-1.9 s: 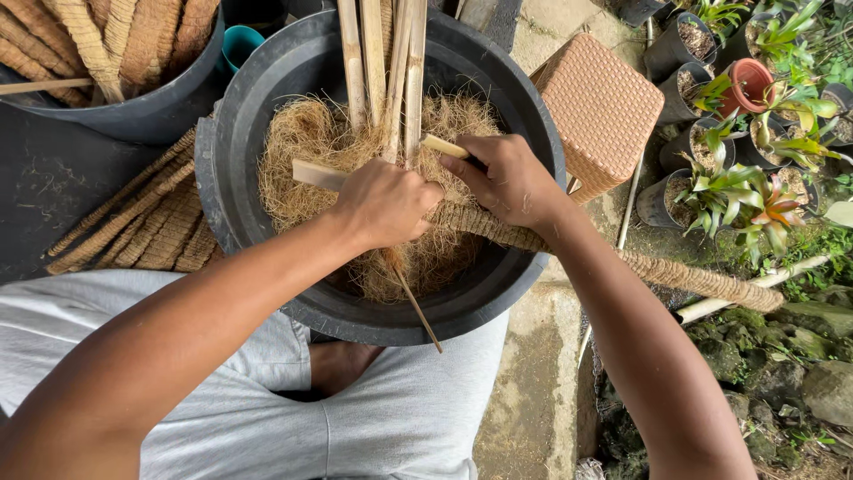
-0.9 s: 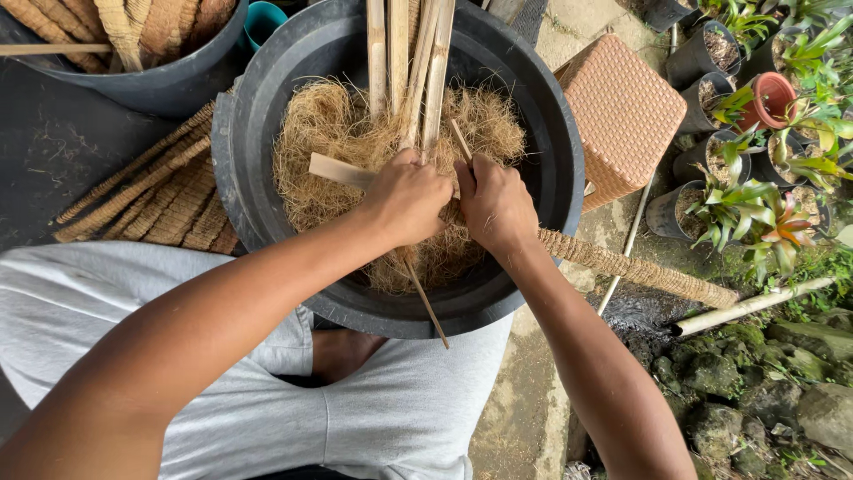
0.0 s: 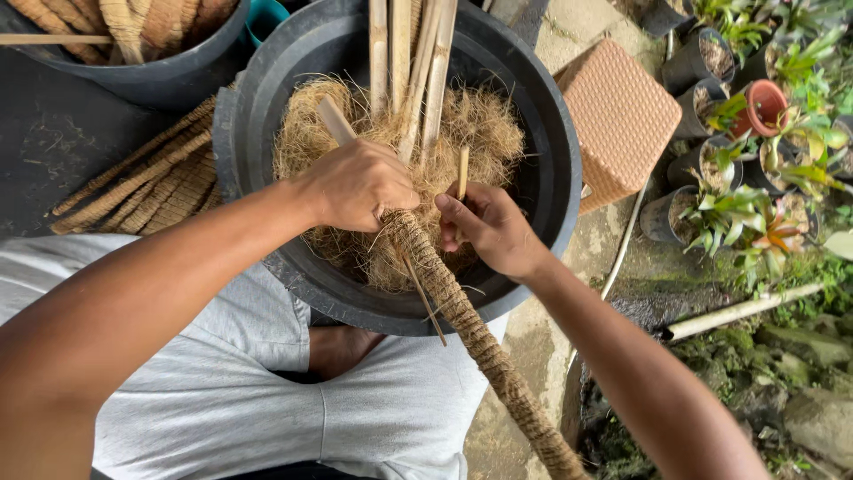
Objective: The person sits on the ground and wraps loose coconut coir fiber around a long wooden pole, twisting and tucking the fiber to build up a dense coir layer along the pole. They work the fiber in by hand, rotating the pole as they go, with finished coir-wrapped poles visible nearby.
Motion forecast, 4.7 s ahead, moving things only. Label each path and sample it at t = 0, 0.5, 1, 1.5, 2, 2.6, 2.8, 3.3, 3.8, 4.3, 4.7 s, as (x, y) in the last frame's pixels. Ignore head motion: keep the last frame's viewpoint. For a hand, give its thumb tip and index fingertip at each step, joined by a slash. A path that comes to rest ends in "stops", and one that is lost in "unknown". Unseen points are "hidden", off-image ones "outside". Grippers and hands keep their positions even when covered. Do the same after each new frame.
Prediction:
coir-wrapped wooden pole: (446, 296) (575, 108) (594, 104) (582, 87) (562, 75) (596, 130) (575, 198) (554, 235) (543, 234) (569, 220) (516, 91)
small bamboo stick with black thread: (461, 187) (455, 164) (504, 181) (493, 190) (523, 167) (453, 182) (460, 157) (454, 142) (445, 140) (508, 84) outside
left hand: (384, 193)/(386, 208) (432, 143)/(425, 146) (454, 178)/(450, 113) (443, 177)/(452, 148) (468, 166)/(453, 177) (448, 161)/(436, 170) (429, 171)/(429, 183) (415, 164)/(411, 185) (418, 197)/(413, 192) (454, 171)/(409, 126) (513, 51)/(523, 77)
right hand: (442, 201)/(445, 226) (440, 155)/(434, 163) (472, 164)/(466, 169) (462, 174)/(454, 186) (503, 158)/(490, 183) (452, 180)/(464, 198) (465, 152)/(476, 173) (445, 153)/(461, 177) (443, 152)/(457, 169) (489, 88)/(492, 117) outside/(535, 19)

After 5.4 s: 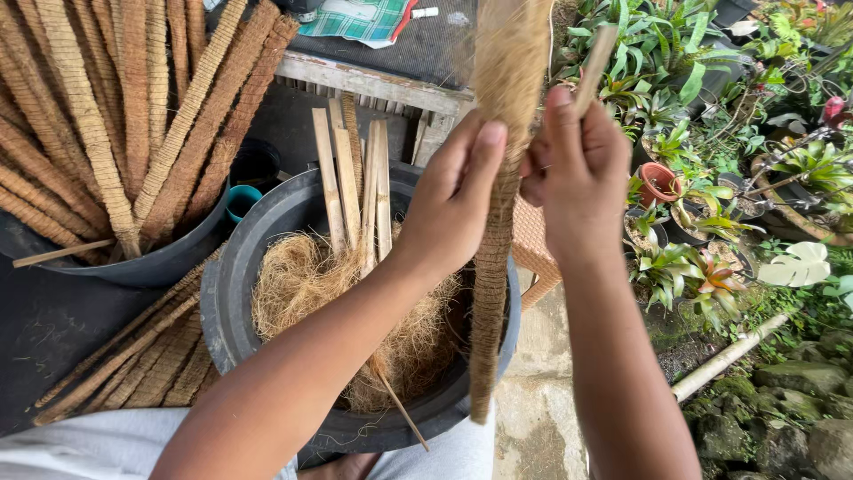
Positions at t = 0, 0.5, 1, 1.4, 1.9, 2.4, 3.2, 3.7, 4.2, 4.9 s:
coir-wrapped wooden pole: (497, 227) (531, 142) (303, 244) (297, 244) (259, 246) (286, 273) (397, 218) (373, 187) (401, 165) (447, 173)
small bamboo stick with black thread: (584, 96) (600, 161) (489, 265) (458, 262) (467, 278) (458, 304) (436, 308) (422, 301) (428, 282) (434, 268)
left hand: (497, 128)/(520, 139) (564, 151)/(539, 158) (473, 303)/(440, 295) (427, 330)/(380, 338) (422, 269)/(395, 274) (432, 262)/(398, 291) (400, 276)/(386, 264) (412, 290)/(398, 319) (416, 300)/(416, 293) (419, 300)/(404, 308)
right hand: (562, 94)/(550, 137) (584, 162)/(574, 197) (478, 287)/(469, 283) (443, 271)/(469, 293) (448, 280)/(453, 305) (449, 296)/(451, 318) (433, 321)/(421, 331) (409, 317)/(401, 316) (416, 285)/(409, 289) (416, 265)/(414, 281)

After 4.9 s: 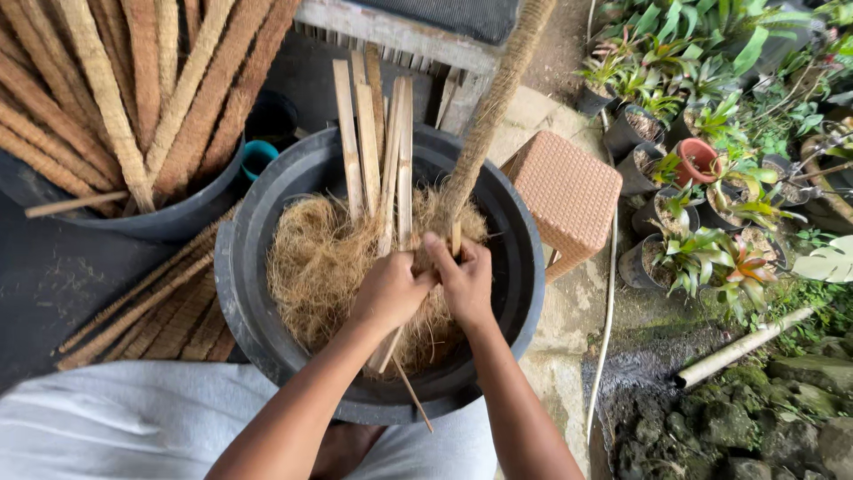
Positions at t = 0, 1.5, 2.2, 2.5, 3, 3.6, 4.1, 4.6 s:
coir-wrapped wooden pole: (477, 140) (457, 190) (454, 196) (464, 197) (450, 193) (448, 190) (433, 181) (530, 208)
small bamboo stick with black thread: (456, 243) (446, 248) (447, 245) (451, 247) (437, 256) (437, 252) (473, 253) (408, 309)
left hand: (437, 274)/(422, 282) (429, 282)/(427, 279) (432, 293)/(417, 308) (435, 296)/(415, 308) (429, 289)/(415, 252) (431, 297)/(421, 304) (430, 280)/(419, 300) (423, 277)/(411, 283)
right hand: (437, 238)/(434, 254) (425, 244)/(433, 265) (427, 243)/(432, 265) (430, 246)/(434, 267) (415, 257)/(418, 266) (418, 254)/(425, 272) (455, 261)/(457, 279) (407, 328)/(426, 327)

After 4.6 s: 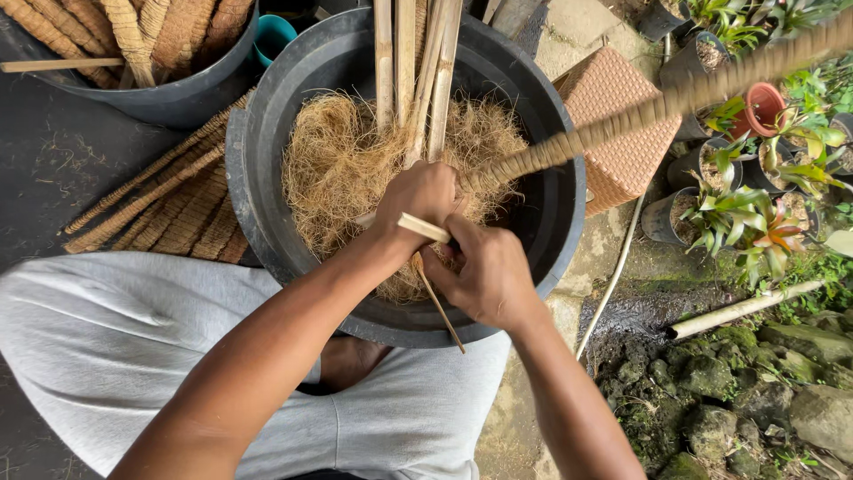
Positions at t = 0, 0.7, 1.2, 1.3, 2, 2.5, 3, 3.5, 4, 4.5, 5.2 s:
coir-wrapped wooden pole: (586, 137) (591, 254) (536, 174) (522, 151) (577, 64) outside (350, 105) (279, 116) (296, 174) (319, 151) (261, 145)
small bamboo stick with black thread: (437, 235) (470, 165) (524, 85) (526, 61) outside (604, 35) (541, 142) (531, 146) (550, 215) (489, 188) (563, 153)
left hand: (450, 201)/(437, 207) (428, 193)/(425, 207) (475, 187)/(442, 164) (482, 166)/(469, 159) outside outside/(687, 3) (522, 213)/(473, 213) (468, 211)/(441, 211) (502, 140)/(472, 164) (503, 231)/(470, 241) (486, 191)/(461, 196)
right hand: (433, 255)/(453, 256) (466, 179)/(486, 199) (501, 108)/(511, 139) (494, 80)/(508, 116) outside outside/(765, 64) (528, 170)/(521, 189) (514, 164)/(520, 192) (525, 207)/(519, 233) (493, 216)/(486, 227) (538, 165)/(543, 204)

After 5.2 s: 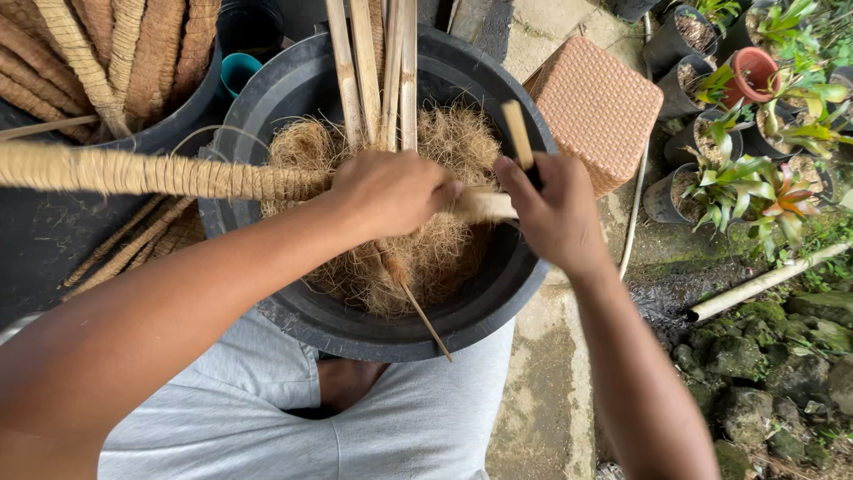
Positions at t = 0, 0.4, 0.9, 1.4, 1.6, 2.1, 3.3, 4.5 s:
coir-wrapped wooden pole: (227, 180) (246, 211) (277, 190) (217, 161) (211, 184) (257, 192) (416, 163) (490, 246)
small bamboo stick with black thread: (524, 149) (536, 236) (496, 195) (511, 133) (555, 173) (507, 221) (585, 152) (583, 118)
left hand: (457, 196)/(436, 204) (462, 137)/(435, 174) (476, 237)/(455, 248) (433, 222)/(426, 219) (425, 158)/(420, 159) (450, 126)/(449, 131) (523, 97)/(521, 122) (550, 253)/(540, 240)
right hand: (502, 165)/(513, 203) (506, 226)/(502, 261) (471, 229)/(472, 232) (491, 151)/(505, 191) (521, 180)/(522, 218) (481, 221)/(485, 249) (564, 148)/(556, 182) (558, 121)/(569, 154)

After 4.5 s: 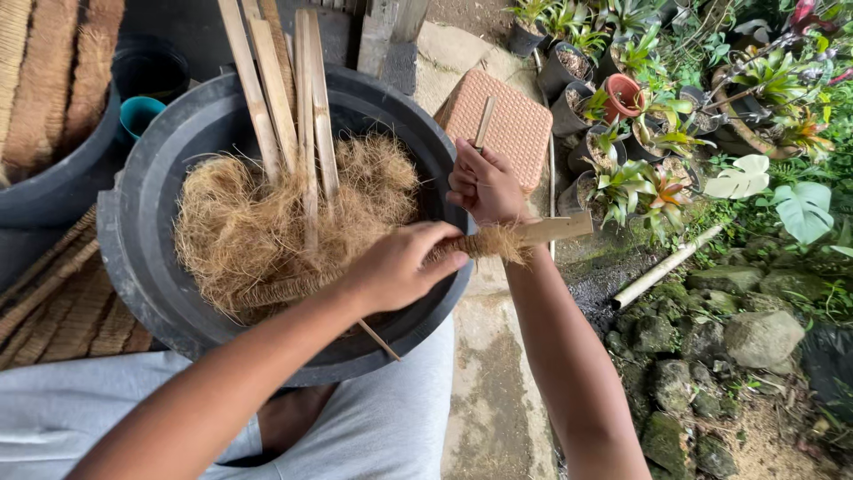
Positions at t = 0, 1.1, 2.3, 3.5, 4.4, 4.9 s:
coir-wrapped wooden pole: (413, 256) (363, 227) (366, 252) (372, 256) (394, 252) (417, 231)
small bamboo stick with black thread: (480, 136) (507, 84) (503, 216) (482, 259) (460, 223) (460, 192)
left hand: (465, 255)/(458, 246) (483, 226)/(471, 229) (484, 245)/(475, 262) (447, 192)/(455, 221) (452, 208)/(455, 228) (463, 192)/(467, 208)
right hand: (460, 140)/(474, 168) (493, 106)/(535, 134) (491, 234)/(490, 239) (491, 241)/(485, 257) (496, 233)/(481, 218) (473, 208)/(480, 187)

